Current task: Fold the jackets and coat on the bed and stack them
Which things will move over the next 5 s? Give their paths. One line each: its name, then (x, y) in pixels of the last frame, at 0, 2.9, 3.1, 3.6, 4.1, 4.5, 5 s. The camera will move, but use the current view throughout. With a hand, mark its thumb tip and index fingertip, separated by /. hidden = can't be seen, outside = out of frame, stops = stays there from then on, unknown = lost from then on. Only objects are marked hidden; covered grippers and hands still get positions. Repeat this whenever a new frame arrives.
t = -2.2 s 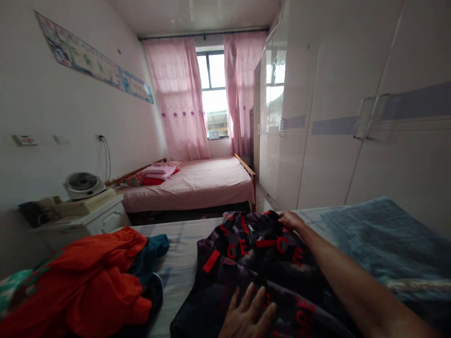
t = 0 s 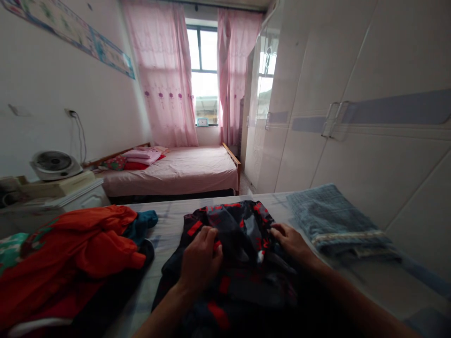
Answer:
black jacket with red lettering: (234, 268) outside outside outside (293, 331) (296, 337) (301, 333)
left hand: (219, 249)/(221, 240) outside/(132, 312) outside/(133, 316) (171, 332)/(178, 273) (315, 294)/(290, 250) (271, 283)/(279, 270) outside/(299, 307)
right hand: (271, 229)/(269, 230) (327, 294)/(317, 270) (262, 265)/(260, 234) (221, 299)/(220, 266) (321, 267)/(291, 262) (306, 288)/(294, 257) (262, 270)/(249, 249)

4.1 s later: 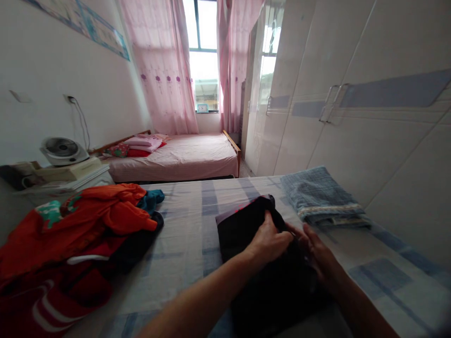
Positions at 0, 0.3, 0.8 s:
left hand: (289, 242)/(275, 216) (257, 236)/(264, 228) (280, 282)/(278, 254)
right hand: (297, 225)/(276, 225) (284, 240)/(279, 222) (252, 230)/(242, 216)

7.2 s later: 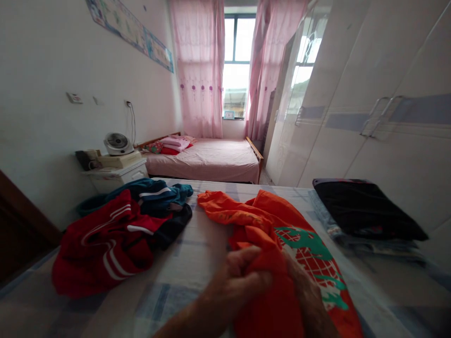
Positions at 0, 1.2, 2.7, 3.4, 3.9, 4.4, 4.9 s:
orange hooded jacket: (275, 258) (248, 233) (244, 238) (245, 237) (245, 227) (243, 204) (243, 225)
left hand: (273, 285)/(275, 277) (183, 182)/(179, 173) (215, 287)/(221, 289) (183, 268)/(198, 255) (199, 236)/(194, 231) (209, 174)/(214, 178) (184, 239)/(207, 223)
right hand: (276, 307)/(280, 255) (277, 191)/(276, 192) (276, 285)/(267, 267) (324, 264)/(315, 245) (320, 255)/(315, 241) (288, 180)/(283, 178) (333, 255)/(316, 235)

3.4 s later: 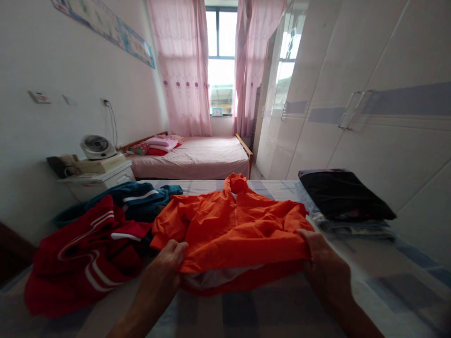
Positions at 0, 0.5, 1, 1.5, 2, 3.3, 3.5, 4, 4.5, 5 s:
orange hooded jacket: (236, 233) (235, 223) (232, 201) (233, 221) (240, 233) (241, 238) (244, 235) (246, 237) (244, 237) (245, 227)
left hand: (175, 271)/(189, 256) (188, 237)/(184, 232) (196, 173)/(202, 177) (173, 242)/(197, 222) (197, 253)/(203, 250) (212, 236)/(215, 241) (209, 230)/(209, 229) (208, 245)/(208, 239) unknown
right hand: (309, 250)/(301, 233) (305, 242)/(301, 230) (274, 174)/(269, 172) (317, 240)/(302, 224) (325, 251)/(314, 241) (300, 240)/(301, 244) (309, 229)/(304, 233) (320, 245)/(308, 237) (290, 235)/(283, 226) (242, 253)/(234, 246)

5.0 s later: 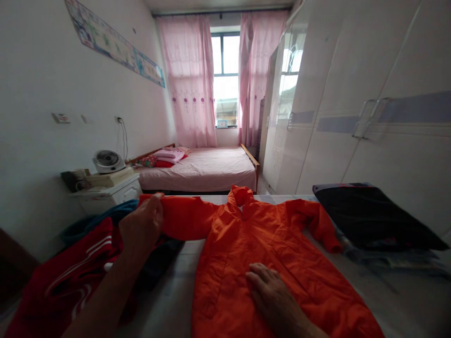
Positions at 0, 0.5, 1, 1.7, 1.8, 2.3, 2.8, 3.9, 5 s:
orange hooded jacket: (257, 263) (261, 264) (257, 264) (258, 255) (258, 252) (254, 251) hidden (265, 259) (256, 266)
left hand: (162, 207)/(161, 201) (230, 298)/(235, 305) (207, 239)/(212, 240) (216, 213)/(215, 214) (215, 205)/(214, 207) (216, 250)/(216, 232) (218, 267)/(225, 249) (217, 265)/(224, 249) (239, 265)/(248, 252)
right hand: (255, 290)/(244, 280) (294, 258)/(282, 260) unknown

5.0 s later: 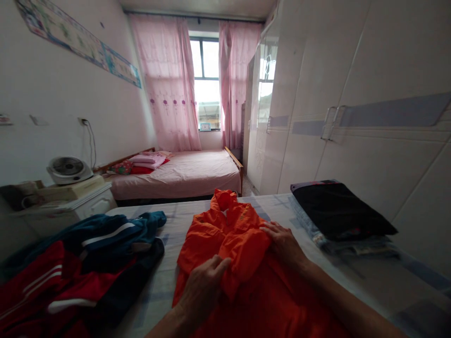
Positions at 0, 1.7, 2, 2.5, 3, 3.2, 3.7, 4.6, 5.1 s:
orange hooded jacket: (240, 272) hidden (224, 234) (228, 243) (236, 259) (236, 263) (233, 258) (230, 253) (235, 253)
left hand: (221, 275)/(231, 259) (229, 254)/(231, 251) (232, 263)/(231, 252) (227, 262)/(233, 253) (211, 246)/(215, 231) (205, 220)/(207, 211) (200, 219)/(203, 220) (207, 208)/(205, 213) (216, 218)/(218, 210)

